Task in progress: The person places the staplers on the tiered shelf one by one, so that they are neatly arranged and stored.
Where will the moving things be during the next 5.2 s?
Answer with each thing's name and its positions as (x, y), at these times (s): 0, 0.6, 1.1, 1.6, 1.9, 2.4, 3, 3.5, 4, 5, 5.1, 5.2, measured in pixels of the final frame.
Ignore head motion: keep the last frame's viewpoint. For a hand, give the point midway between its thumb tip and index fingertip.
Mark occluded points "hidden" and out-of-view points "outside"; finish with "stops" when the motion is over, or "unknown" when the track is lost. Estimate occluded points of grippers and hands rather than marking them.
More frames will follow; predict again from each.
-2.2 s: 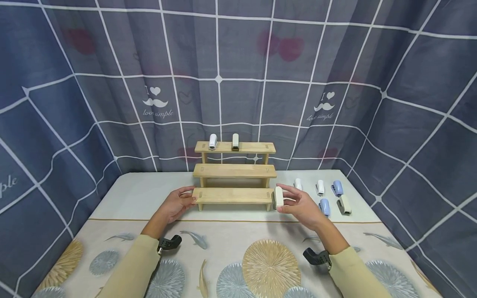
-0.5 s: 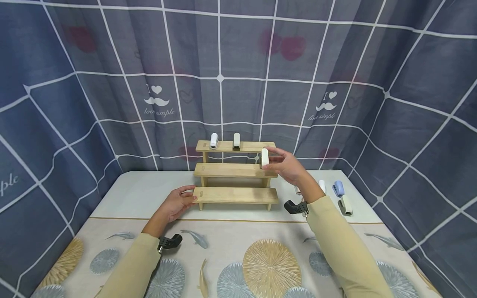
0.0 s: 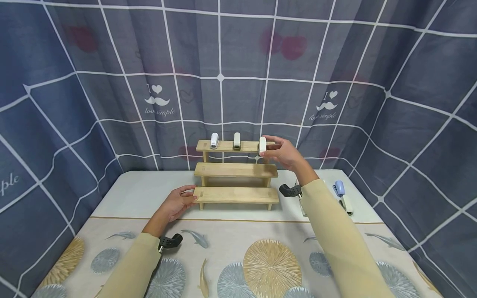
right hand: (261, 146) (258, 138) (257, 139) (256, 140) (256, 140) (256, 140) (259, 140) (267, 144) (275, 155) (313, 184) (317, 186) (322, 190)

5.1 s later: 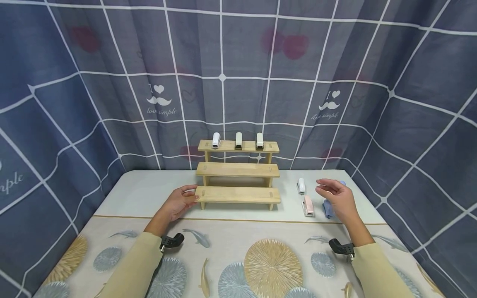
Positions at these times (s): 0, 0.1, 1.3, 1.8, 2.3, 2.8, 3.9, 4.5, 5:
cream mini stapler: (348, 205) (348, 205) (348, 205) (348, 205) (348, 206) (348, 205) (349, 196) (341, 196) (329, 199)
right hand: (319, 186) (324, 190) (351, 206) (349, 206) (349, 208) (349, 208) (348, 199) (342, 197) (329, 200)

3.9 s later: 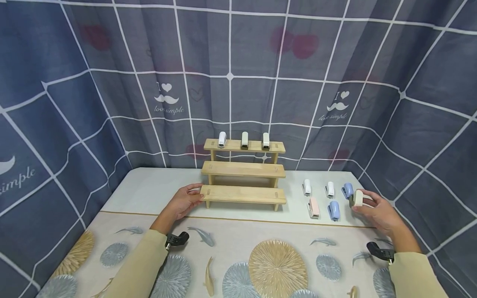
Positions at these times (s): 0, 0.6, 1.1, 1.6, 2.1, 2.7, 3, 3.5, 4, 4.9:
cream mini stapler: (357, 199) (348, 198) (337, 201) (320, 206) (301, 208) (278, 205) (268, 201) (252, 193) (238, 183) (222, 164)
right hand: (355, 201) (349, 200) (336, 202) (319, 208) (300, 210) (277, 206) (267, 203) (249, 195) (234, 185) (218, 164)

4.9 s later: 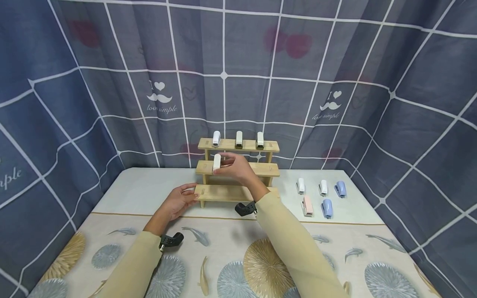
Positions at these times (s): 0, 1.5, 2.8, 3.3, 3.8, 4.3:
right hand: (212, 163) (209, 163) (243, 174) (268, 182) (298, 188) (323, 194)

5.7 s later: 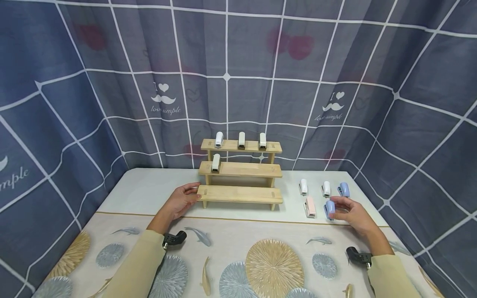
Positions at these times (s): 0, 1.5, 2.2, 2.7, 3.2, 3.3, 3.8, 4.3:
light blue mini stapler: (329, 209) (329, 208) (324, 205) (315, 205) (305, 205) (302, 205) (289, 202) (275, 197)
right hand: (330, 209) (329, 211) (324, 207) (315, 206) (304, 207) (302, 207) (289, 205) (273, 199)

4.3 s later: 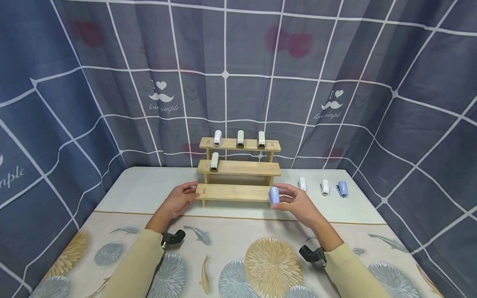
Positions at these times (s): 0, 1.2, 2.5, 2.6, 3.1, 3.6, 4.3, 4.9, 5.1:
light blue mini stapler: (274, 196) (244, 168) (239, 163) stops
right hand: (272, 198) (241, 169) (236, 163) (236, 163) (237, 163) (239, 163) (251, 169) (271, 183) (278, 188)

